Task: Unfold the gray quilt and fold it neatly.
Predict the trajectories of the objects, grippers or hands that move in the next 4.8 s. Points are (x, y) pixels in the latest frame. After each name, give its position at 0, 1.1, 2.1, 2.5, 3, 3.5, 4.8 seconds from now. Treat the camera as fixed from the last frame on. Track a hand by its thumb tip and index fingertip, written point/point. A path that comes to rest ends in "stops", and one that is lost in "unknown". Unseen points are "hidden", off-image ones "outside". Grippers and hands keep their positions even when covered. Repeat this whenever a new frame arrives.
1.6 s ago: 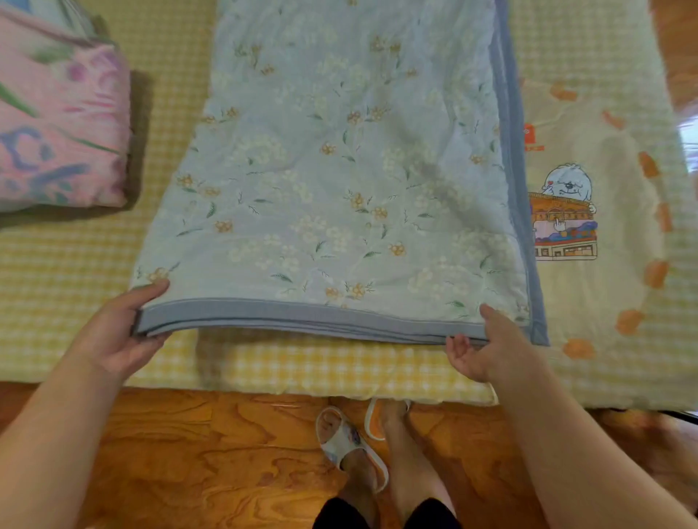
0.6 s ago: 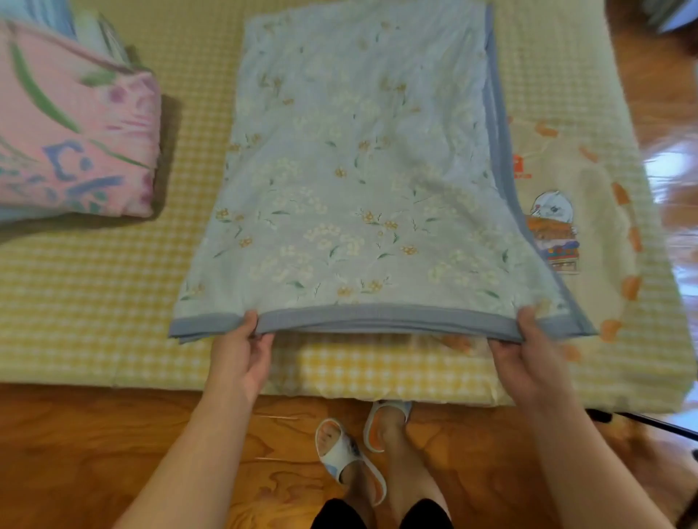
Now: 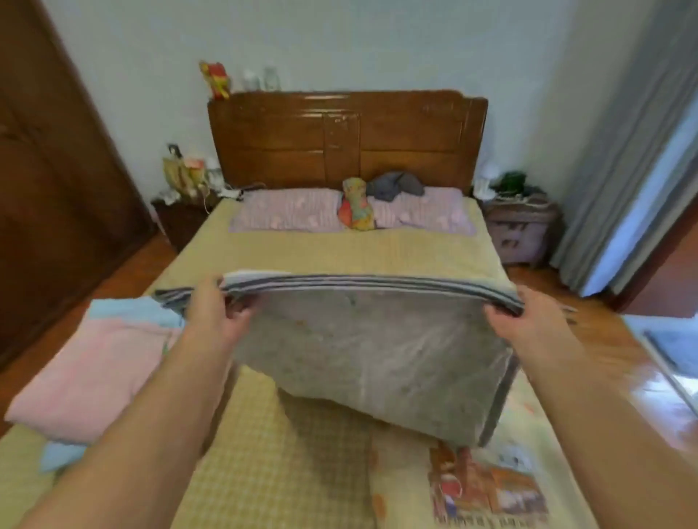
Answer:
gray-blue floral quilt: (376, 349) (249, 297) (309, 220) (345, 417) (353, 415) (356, 425) outside
left hand: (229, 275)/(239, 275) outside (120, 199)/(117, 189) outside outside outside outside
right hand: (483, 297)/(486, 301) outside (514, 189)/(523, 183) (490, 509)/(499, 525) outside outside outside

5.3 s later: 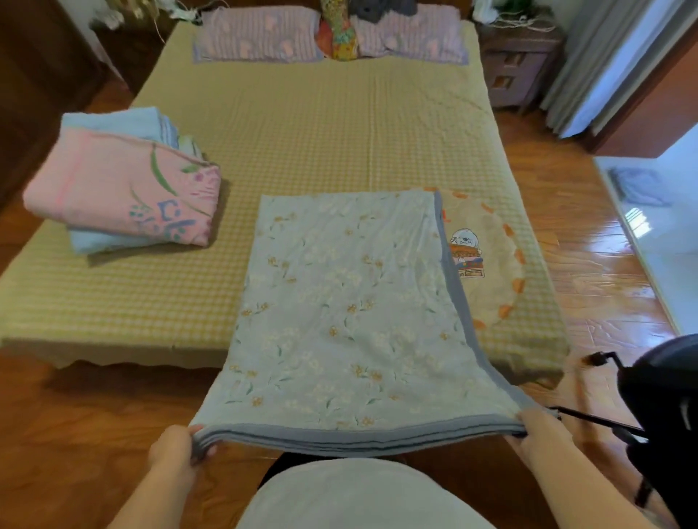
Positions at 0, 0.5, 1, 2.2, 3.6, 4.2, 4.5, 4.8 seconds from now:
gray-blue floral quilt: (354, 316) (339, 251) (342, 268) (346, 244) (342, 252) (351, 251) stops
left hand: (193, 435)/(204, 433) (213, 202)/(224, 202) (294, 230)/(292, 226) (290, 192)/(285, 189) (347, 270)/(340, 256) (311, 255)/(308, 242) (274, 251)/(260, 240) (299, 212)/(295, 201)
right hand: (517, 408)/(527, 413) (466, 178)/(463, 191) (384, 220)/(379, 213) (402, 191)/(404, 188) (386, 261)/(393, 250) (366, 235)/(370, 222) (388, 210)/(400, 202) (334, 208)/(340, 197)

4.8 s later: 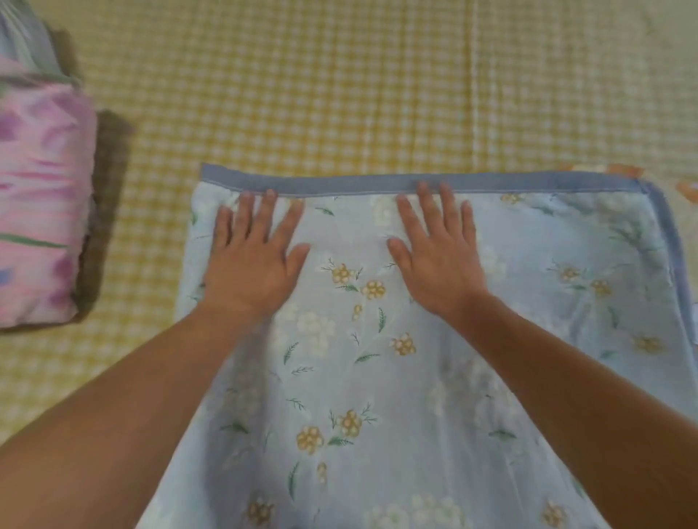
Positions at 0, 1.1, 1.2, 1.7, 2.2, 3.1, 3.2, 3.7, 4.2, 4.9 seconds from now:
gray-blue floral quilt: (420, 349) (413, 347) (417, 344) (409, 331) (410, 324) (406, 331) (405, 328) (408, 340) (416, 346) (534, 336)
left hand: (302, 242)/(291, 203) (206, 163)/(242, 193) (232, 198)/(253, 204) (284, 183)/(277, 159) (320, 238)/(313, 231) (315, 230)/(305, 191) (270, 254)/(253, 216) (242, 292)/(220, 256) (221, 406)/(251, 383) outside
right hand: (397, 237)/(410, 197) (411, 295)/(406, 274) (411, 296)/(404, 276) (445, 221)/(431, 184) (443, 209)/(434, 182) (466, 185)/(478, 155) (438, 190)/(443, 159) (396, 453)/(397, 401) (413, 450)/(404, 423) (675, 290)/(657, 278)

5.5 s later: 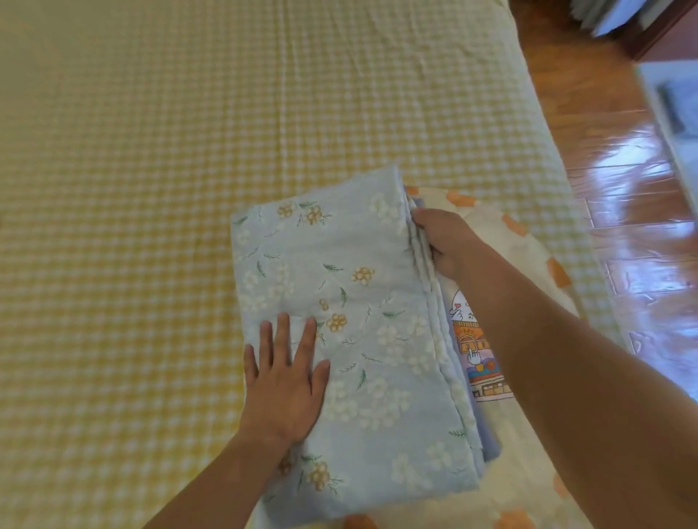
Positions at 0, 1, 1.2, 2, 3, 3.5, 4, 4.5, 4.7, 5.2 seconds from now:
gray-blue floral quilt: (349, 344) (352, 337) (350, 337) (356, 321) (370, 335) (373, 334) (346, 334) (261, 345) (263, 334) (256, 323)
left hand: (322, 358)/(305, 318) (327, 357)/(310, 314) (331, 360)/(315, 319) (361, 416)/(348, 370) (411, 419)/(459, 373) (338, 449)/(291, 404) (267, 420)/(253, 410) (274, 503)/(260, 448) (226, 528)/(239, 488) (89, 390)/(139, 368)
right hand: (408, 213)/(399, 220) (413, 172)/(418, 168) (396, 191)/(425, 186) (481, 385)/(475, 393) (488, 479)/(493, 490) (519, 449)/(530, 426) (408, 419)/(418, 406) (246, 350)/(254, 312) (375, 317)/(412, 280) (372, 291)/(370, 284)

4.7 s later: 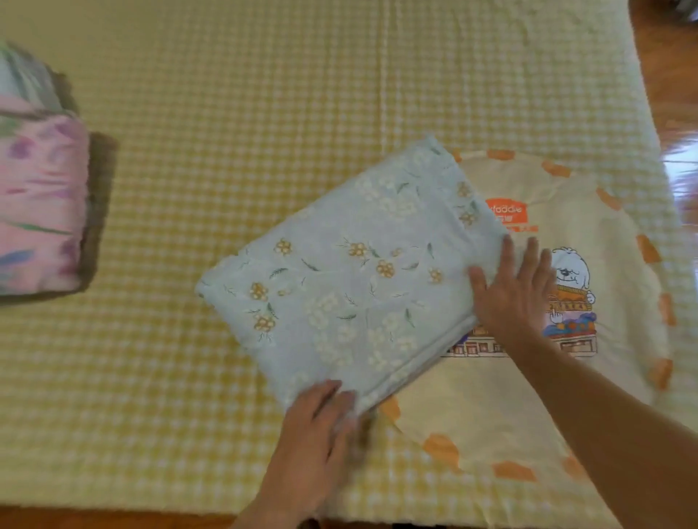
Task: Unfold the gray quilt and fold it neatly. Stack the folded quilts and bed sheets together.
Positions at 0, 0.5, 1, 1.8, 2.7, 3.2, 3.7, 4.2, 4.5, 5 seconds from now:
gray-blue floral quilt: (360, 273) (378, 254) (492, 313) (481, 302) stops
pink floral towel blanket: (39, 202) (39, 202) (39, 202) (39, 202) (39, 202) (39, 202) (39, 202) (30, 197) (54, 202) outside
left hand: (351, 418)/(350, 393) (280, 278)/(295, 274) (425, 358)/(358, 310) (459, 294)/(440, 254) (339, 410)/(324, 391) outside outside outside outside outside
right hand: (477, 264)/(516, 235) (505, 232)/(491, 229) (625, 411)/(607, 400) (558, 245)/(578, 217) (514, 383)/(514, 354) outside outside outside outside outside

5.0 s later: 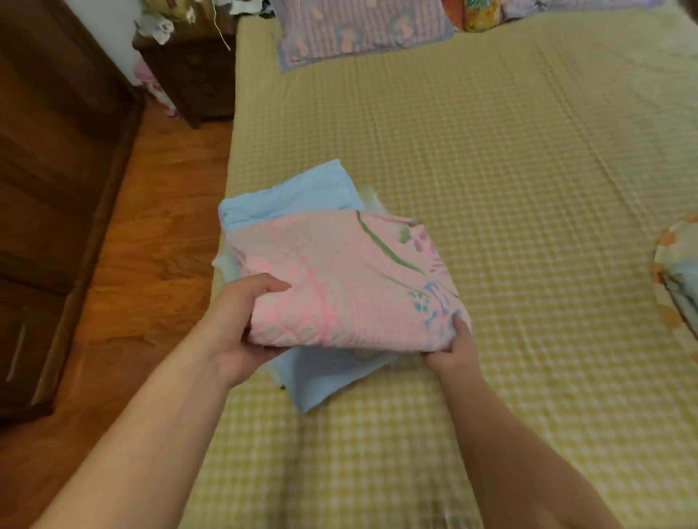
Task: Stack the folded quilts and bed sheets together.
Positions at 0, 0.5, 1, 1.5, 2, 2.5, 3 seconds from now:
pink floral towel blanket: (349, 284) (689, 345) outside outside outside stops
left hand: (291, 290)/(297, 277) outside outside outside outside outside outside/(686, 371)
right hand: (425, 324)/(433, 313) outside outside outside outside outside outside

